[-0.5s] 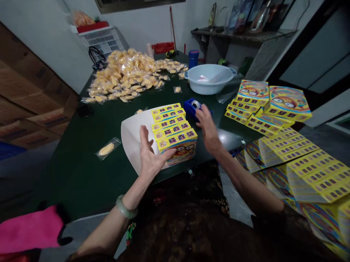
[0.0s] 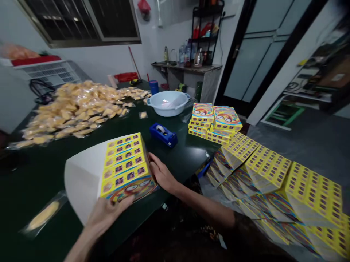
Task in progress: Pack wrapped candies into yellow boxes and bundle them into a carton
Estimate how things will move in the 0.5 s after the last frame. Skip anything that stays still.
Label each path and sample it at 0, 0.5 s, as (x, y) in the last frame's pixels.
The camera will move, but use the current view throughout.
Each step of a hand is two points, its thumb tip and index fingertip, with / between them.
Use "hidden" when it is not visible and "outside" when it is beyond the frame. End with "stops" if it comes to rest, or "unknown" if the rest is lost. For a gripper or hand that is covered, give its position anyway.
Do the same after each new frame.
printed display carton with white interior: (107, 178) (145, 167)
right hand: (152, 164)/(150, 150) (243, 117)/(233, 126)

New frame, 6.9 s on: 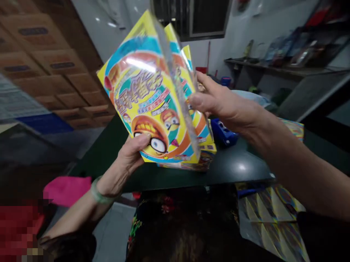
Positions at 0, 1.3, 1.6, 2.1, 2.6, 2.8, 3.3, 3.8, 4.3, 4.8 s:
stack of yellow candy boxes: (159, 98) (127, 164) (128, 163) stops

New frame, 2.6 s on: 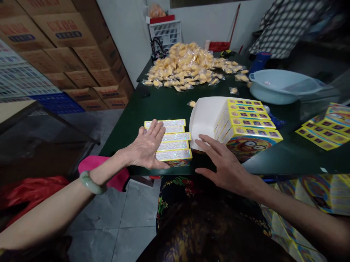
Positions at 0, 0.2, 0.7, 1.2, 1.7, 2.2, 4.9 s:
stack of yellow candy boxes: (168, 143) (170, 143) (171, 140) (174, 138) (179, 135) (179, 138) (217, 125)
left hand: (168, 167)/(165, 128) (167, 167)/(165, 130) (167, 165)/(166, 129) (168, 165)/(172, 131) (171, 165)/(175, 130) (169, 160)/(183, 128) (205, 144)/(205, 120)
right hand: (199, 166)/(195, 140) (202, 157)/(203, 125) (178, 148)/(181, 130) (182, 164)/(181, 121) (189, 131)/(183, 114) (196, 132)/(188, 112) (209, 123)/(206, 114)

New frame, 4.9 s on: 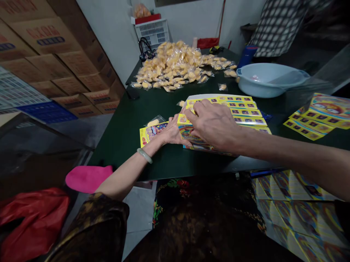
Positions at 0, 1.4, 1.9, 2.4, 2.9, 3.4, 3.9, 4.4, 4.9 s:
stack of yellow candy boxes: (198, 127) (209, 116) (206, 119) (207, 122) (206, 126) (207, 120) (209, 113) stops
single yellow candy box: (154, 134) (195, 59) (241, 57) (236, 56) (206, 96) (201, 100) (223, 52) (213, 63) (209, 62)
left hand: (194, 145)/(193, 120) (206, 101)/(185, 26) (205, 112)/(199, 110) (203, 120)/(199, 115) (204, 123)/(192, 95) (207, 124)/(194, 87) (205, 120)/(184, 86) (189, 78)/(181, 67) (198, 84)/(199, 50)
right hand: (192, 125)/(189, 115) (201, 62)/(201, 44) (249, 58)/(247, 38) (241, 54)/(231, 37) (207, 95)/(197, 85) (204, 102)/(190, 88) (221, 59)/(209, 46) (236, 75)/(239, 62) (222, 90)/(231, 55)

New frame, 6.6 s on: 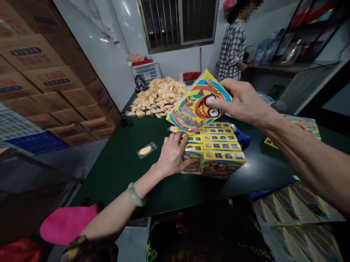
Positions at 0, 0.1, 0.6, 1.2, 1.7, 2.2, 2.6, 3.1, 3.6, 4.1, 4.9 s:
printed display carton with white interior: (203, 168) (203, 168) (203, 168) (203, 168) (203, 168) (203, 168) (203, 168) (203, 168) (203, 168) (203, 165) (191, 169)
single yellow candy box: (199, 104) (198, 109) (196, 109) (193, 122) (185, 134) (184, 137) (186, 135) (169, 141) stops
left hand: (198, 161)/(190, 138) (196, 164)/(189, 140) (194, 164)/(189, 143) (193, 165)/(186, 142) (180, 152)/(172, 122) (188, 166)/(185, 131) (190, 162)/(186, 132) (191, 156)/(185, 135) (194, 155)/(184, 129) (189, 154)/(192, 124) (178, 159)/(174, 131)
right hand: (206, 102)/(214, 99) (203, 105)/(210, 101) (201, 107)/(208, 104) (194, 119)/(197, 112) (189, 137)/(189, 129) (178, 152)/(176, 128) (180, 150)/(178, 131) (180, 133)/(176, 121) (184, 132)/(180, 121) (182, 132)/(185, 122) (198, 127)/(199, 121)

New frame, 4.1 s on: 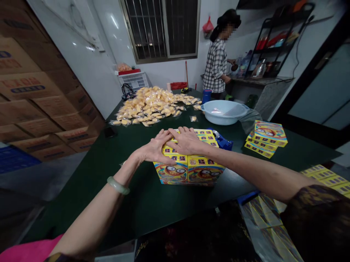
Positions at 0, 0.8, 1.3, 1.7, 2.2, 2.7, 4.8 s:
printed display carton with white interior: (188, 175) (177, 180) (171, 183) stops
clear plastic wrapping sheet: (249, 121) (249, 121) (249, 121) (249, 121) (249, 121) (240, 113) hidden
left hand: (174, 164)/(176, 133) (162, 171)/(158, 141) (170, 178)/(168, 147) (172, 172)/(170, 149) (171, 172)/(171, 150) (171, 172)/(172, 150) (166, 182)/(169, 155)
right hand: (167, 142)/(169, 131) (182, 135)/(184, 129) (180, 134)/(182, 128) (183, 131)/(183, 127) (229, 121)/(234, 116) (233, 120)/(237, 119) unknown

